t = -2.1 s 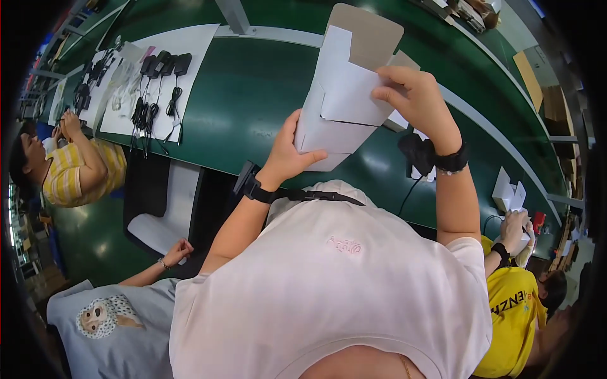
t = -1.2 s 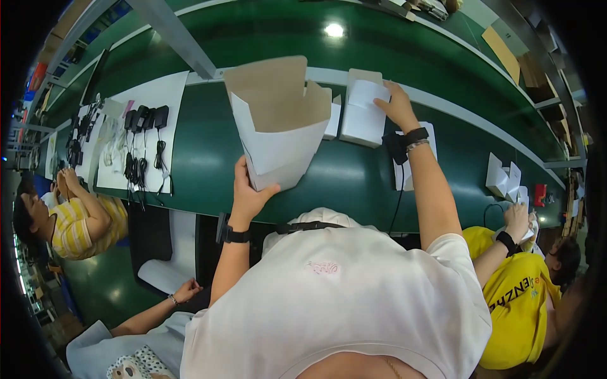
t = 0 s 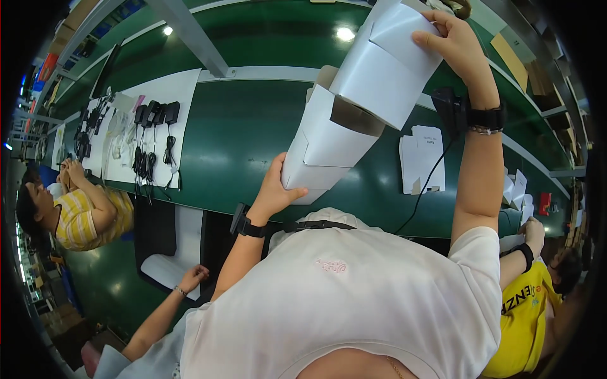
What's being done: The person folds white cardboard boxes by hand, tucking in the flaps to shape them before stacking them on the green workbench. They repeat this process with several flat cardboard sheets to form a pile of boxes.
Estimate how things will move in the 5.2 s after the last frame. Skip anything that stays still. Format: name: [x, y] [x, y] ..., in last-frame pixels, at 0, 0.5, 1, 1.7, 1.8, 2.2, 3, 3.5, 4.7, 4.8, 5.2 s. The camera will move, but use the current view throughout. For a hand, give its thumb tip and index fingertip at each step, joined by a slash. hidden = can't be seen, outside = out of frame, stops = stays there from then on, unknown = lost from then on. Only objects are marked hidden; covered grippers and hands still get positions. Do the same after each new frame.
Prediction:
stack of nested white boxes: [327, 144] [328, 145] [313, 151] [319, 149] [319, 145] [322, 148] [306, 191] [294, 182] [287, 179] [290, 179] [294, 178]
open white cardboard box: [389, 62] [374, 58] [359, 61] [358, 66] [361, 59] [368, 65] [372, 174] [365, 172] [357, 172] [358, 173] [359, 177]
left hand: [306, 191]/[288, 154] [303, 192]/[289, 153] [297, 192]/[279, 153] [297, 189]/[284, 145] [294, 188]/[283, 145] [288, 195]/[282, 151] [254, 195]/[270, 175] [334, 204]/[328, 161] [231, 176]/[208, 172] [235, 181]/[213, 177] [238, 182]/[215, 180]
right hand: [411, 34]/[414, 16] [400, 25]/[397, 7] [378, 42]/[383, 25] [380, 36]/[382, 17] [383, 32]/[386, 14] [384, 40]/[391, 23] [381, 166]/[387, 164] [374, 166]/[384, 168] [373, 169]/[380, 166] [369, 173]/[374, 174] [367, 177]/[373, 177]

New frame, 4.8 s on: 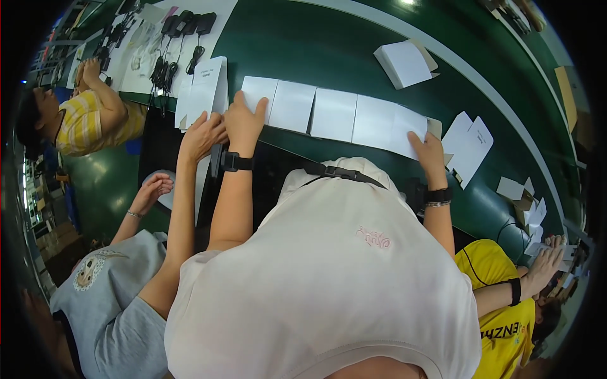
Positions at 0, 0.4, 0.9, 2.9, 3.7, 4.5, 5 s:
open white cardboard box: [405, 63] [405, 63] [405, 63] [405, 63] [405, 63] [404, 69] [418, 85]
left hand: [263, 99]/[239, 91] [266, 101]/[240, 95] [242, 103]/[246, 102] unknown

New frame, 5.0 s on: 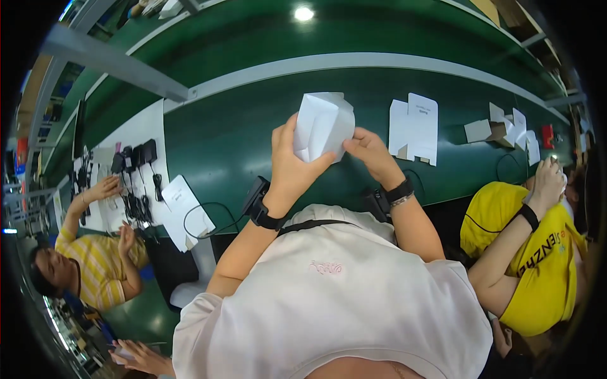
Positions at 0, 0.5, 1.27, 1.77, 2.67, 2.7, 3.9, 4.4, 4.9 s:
open white cardboard box: [323, 128] [339, 152] [393, 178] [378, 163] [341, 148] [334, 148] [301, 97] [310, 78] [315, 71]
left hand: [330, 156]/[296, 114] [345, 185]/[307, 137] [364, 171]/[364, 145] [343, 145]/[349, 137] [310, 140]/[320, 140] [303, 141]/[314, 140] [306, 116]/[281, 93] [320, 146]/[294, 123] [309, 69]/[270, 59]
right hand: [346, 142]/[337, 136] [371, 159]/[334, 139] [389, 206]/[371, 169] [383, 178]/[364, 153] [334, 147]/[329, 139] [333, 148]/[331, 136] [405, 129]/[423, 112] [430, 142]/[445, 128] [443, 152]/[454, 140]

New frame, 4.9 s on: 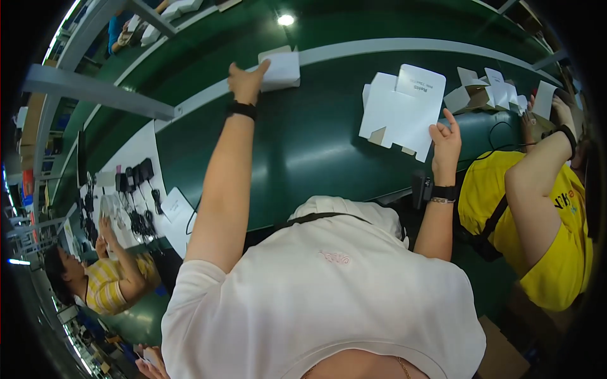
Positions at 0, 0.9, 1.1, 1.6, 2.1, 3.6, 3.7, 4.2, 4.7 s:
foldable white box blank: [403, 112] [374, 111] [362, 125] [334, 122] [333, 141] [311, 139] [308, 136] [302, 137] [301, 143]
left hand: [271, 69]/[234, 67] [312, 137]/[309, 107] [327, 133]/[333, 119] [327, 148]/[314, 154] [336, 218]/[308, 115] [312, 177]/[255, 113] [309, 176]/[243, 116] [289, 166]/[250, 125] [286, 160]/[252, 124]
right hand: [429, 124]/[440, 109] [410, 111]/[412, 98] [405, 110]/[401, 99] [354, 131]/[358, 102] [340, 159]/[354, 129] [324, 169]/[335, 143] [323, 165]/[350, 120] [320, 138]/[330, 94] [325, 136]/[327, 101]

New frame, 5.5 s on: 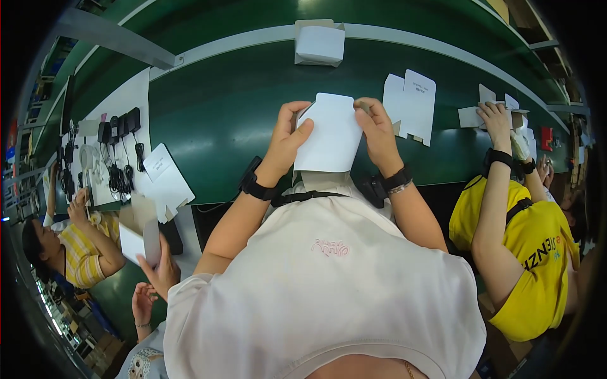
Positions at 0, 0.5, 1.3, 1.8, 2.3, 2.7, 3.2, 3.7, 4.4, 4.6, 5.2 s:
foldable white box blank: [328, 135] [326, 142] [336, 137] [339, 132] [319, 138] [303, 148] [301, 151] [292, 162] [293, 166] [289, 171] [297, 171]
left hand: [311, 121]/[306, 102] [295, 113]/[299, 109] [322, 122]/[317, 127] [341, 149]/[320, 128] [324, 161]/[303, 134] [315, 168]/[289, 152] [314, 171]/[282, 157] [303, 186]/[282, 181] [291, 185]/[274, 181] [289, 188]/[278, 187] [309, 199]/[282, 186]
right hand: [355, 115]/[353, 104] [353, 111]/[341, 103] [359, 105]/[343, 102] [358, 136]/[354, 117] [331, 165]/[326, 135] [320, 172]/[314, 143] [324, 177]/[313, 158] [313, 191]/[292, 184] [318, 194]/[307, 199] [324, 211]/[313, 191] [346, 165]/[323, 108]

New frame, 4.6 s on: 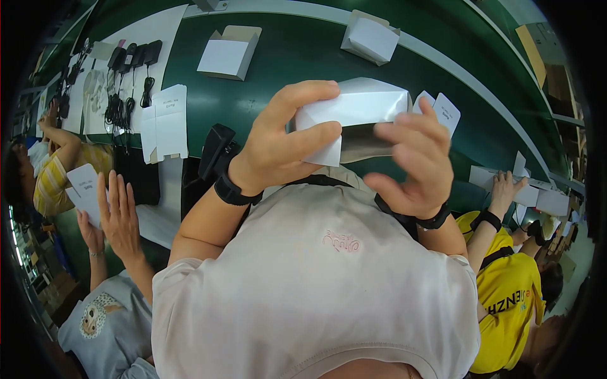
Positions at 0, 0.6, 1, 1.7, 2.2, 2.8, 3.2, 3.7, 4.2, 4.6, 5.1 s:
foldable white box blank: [351, 121] [352, 128] [357, 130] [346, 138] [327, 133] [325, 118] [342, 116] [342, 113] [338, 121] [335, 116] [346, 122]
left hand: [331, 145]/[335, 133] [347, 163]/[347, 131] [348, 176]/[352, 169] [344, 143]/[338, 111] [321, 103]/[323, 100] [322, 105]/[314, 93] [339, 101]/[332, 86] [338, 89]/[331, 81] [338, 115]/[327, 105] [330, 121]/[323, 104] [333, 158]/[334, 127]
right hand: [370, 175]/[387, 142] [411, 134]/[383, 84] [409, 135]/[384, 88] [368, 130]/[363, 107] [347, 115]/[347, 106] [345, 106]/[338, 104] [364, 100]/[356, 102] [364, 94]/[360, 87] [350, 112]/[347, 106] [359, 119]/[354, 99] [374, 152]/[362, 123]

